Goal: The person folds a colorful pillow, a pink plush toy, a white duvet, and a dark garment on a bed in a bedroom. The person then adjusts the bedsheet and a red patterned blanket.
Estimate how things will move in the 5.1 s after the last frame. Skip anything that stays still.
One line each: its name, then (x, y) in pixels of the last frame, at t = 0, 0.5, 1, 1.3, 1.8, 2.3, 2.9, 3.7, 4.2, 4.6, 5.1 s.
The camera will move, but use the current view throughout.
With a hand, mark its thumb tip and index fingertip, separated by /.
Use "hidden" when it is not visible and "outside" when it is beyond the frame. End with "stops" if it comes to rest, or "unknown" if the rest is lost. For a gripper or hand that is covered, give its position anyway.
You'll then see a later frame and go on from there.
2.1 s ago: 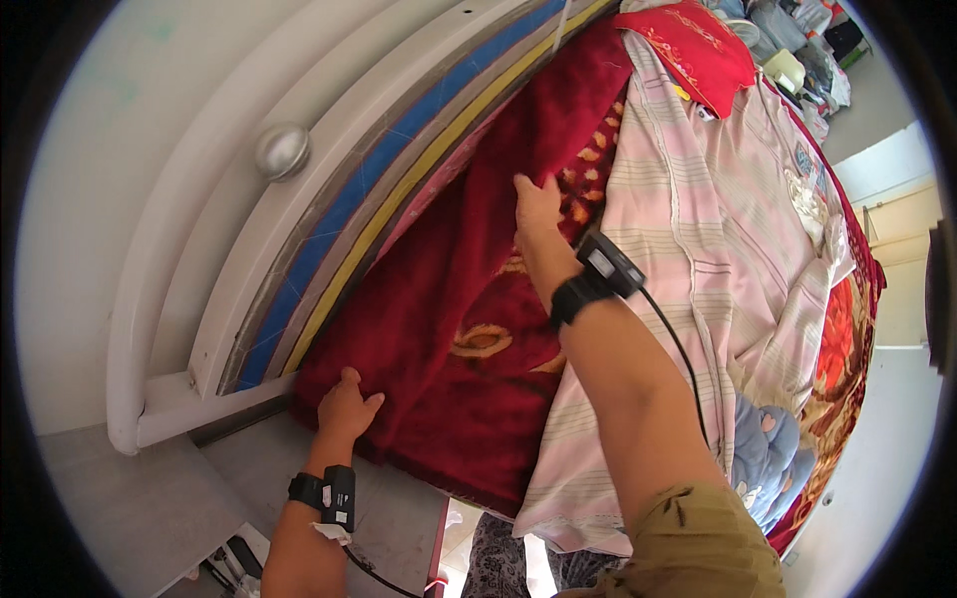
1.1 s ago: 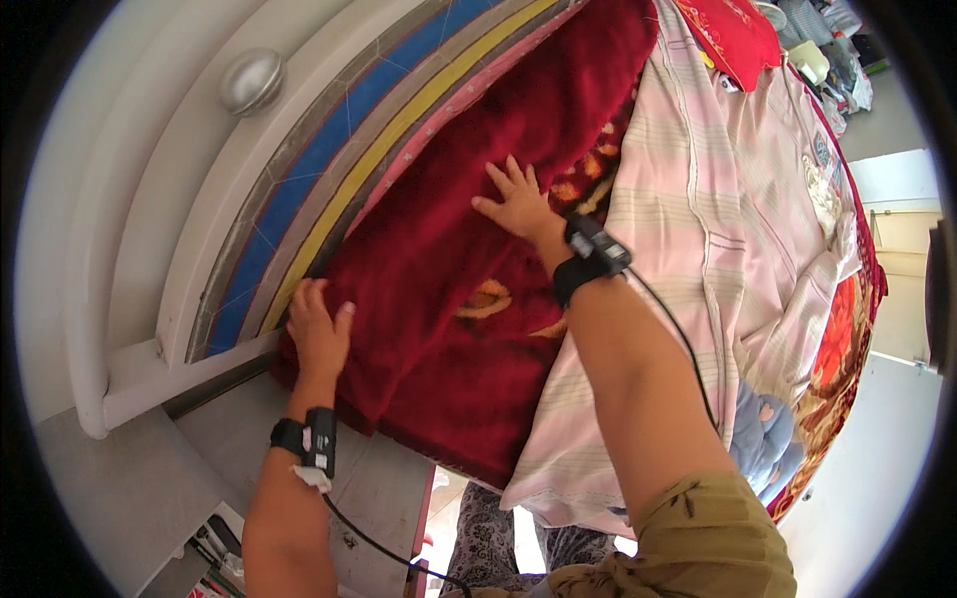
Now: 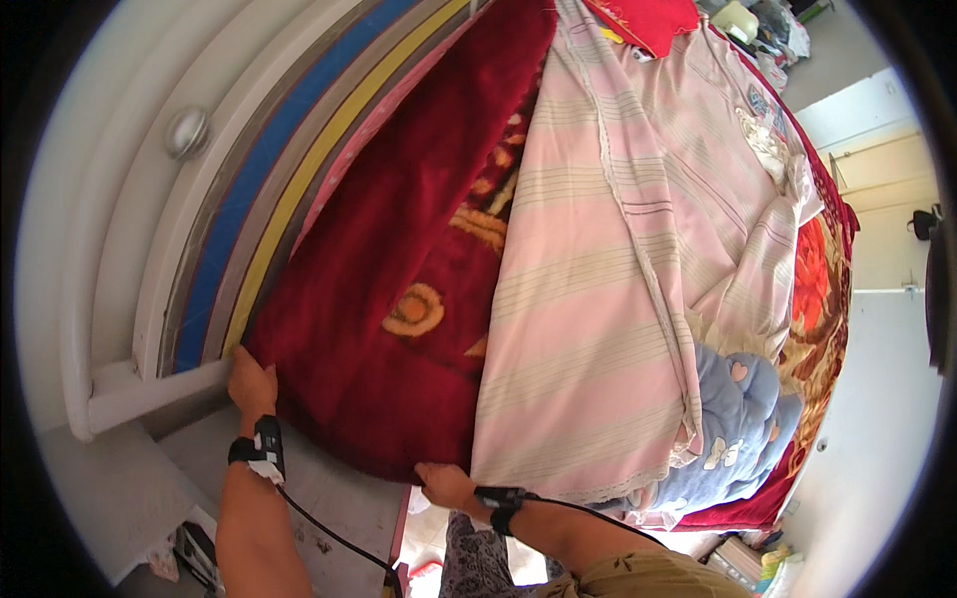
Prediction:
red patterned blanket: (404, 292) (407, 275) (410, 259) (843, 355) stops
pink striped bedsheet: (636, 247) (636, 247) (636, 247) (636, 247) (671, 217) (596, 225) (680, 251) stops
blue pillow with bows: (725, 426) (725, 426) (725, 426) (725, 426) (725, 426) (725, 426) (725, 426) (744, 454) (800, 543) (697, 375) (413, 221)
left hand: (267, 364)/(241, 346) (275, 339)/(248, 315) (325, 405)/(317, 354) (358, 444)/(343, 414) (639, 425)/(637, 403) (227, 358)/(223, 343) (370, 463)/(361, 458) (629, 496)/(617, 490) (577, 584)/(547, 570) outside/(217, 569) (294, 426)/(278, 440)
right hand: (425, 490)/(421, 475) (425, 487)/(420, 468) (477, 494)/(467, 468) (669, 442)/(698, 418) (627, 462)/(620, 449) (555, 491)/(552, 482) (645, 501)/(631, 504) (725, 477)/(701, 481) (845, 450)/(848, 435) (869, 228)/(847, 182) (695, 412)/(720, 404)

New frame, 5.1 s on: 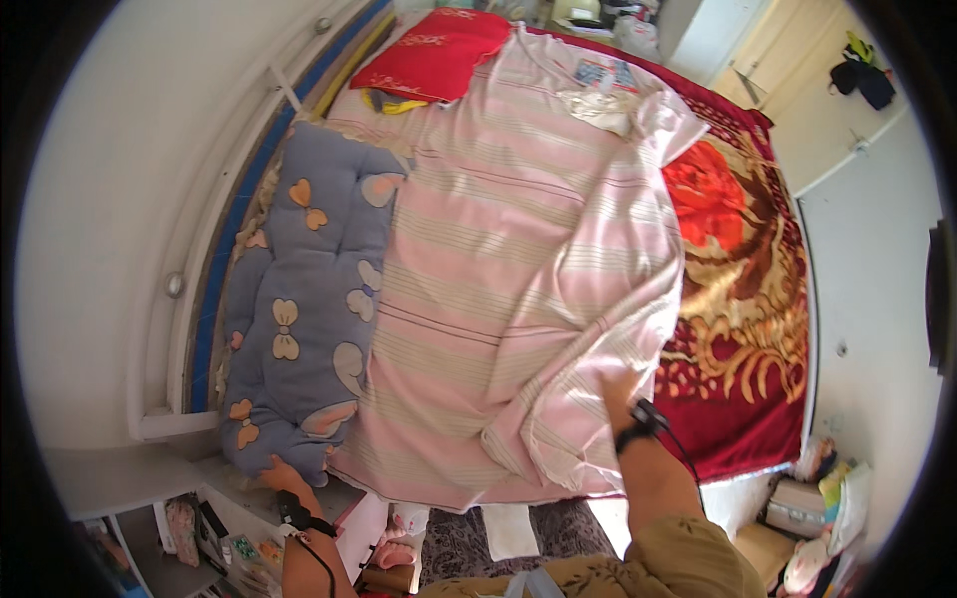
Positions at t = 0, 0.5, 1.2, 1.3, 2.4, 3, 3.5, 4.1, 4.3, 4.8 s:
pink striped bedsheet: (508, 269) (549, 266) (537, 270) (536, 271) (481, 289) (333, 384) (314, 364) (484, 275) stops
blue pillow with bows: (307, 299) (299, 297) (316, 308) (319, 310) (286, 341) (411, 279) (412, 296) (311, 326) (310, 313) (315, 317)
left hand: (270, 453)/(265, 469) (247, 446)/(243, 458) (284, 473)/(283, 485) (299, 469)/(303, 473) (357, 437)/(343, 419) (282, 428)/(257, 419) (237, 418)/(238, 425) (228, 422)/(234, 418) (250, 424)/(257, 425) (310, 420)/(294, 383)
right hand: (592, 372)/(623, 357) (629, 373)/(630, 371) (672, 436)/(671, 430) (661, 454)/(664, 443) (447, 409)/(431, 415) (490, 402)/(492, 402) (448, 421)/(447, 422) (357, 438)/(371, 420) (337, 438)/(347, 418) (362, 442)/(356, 418)

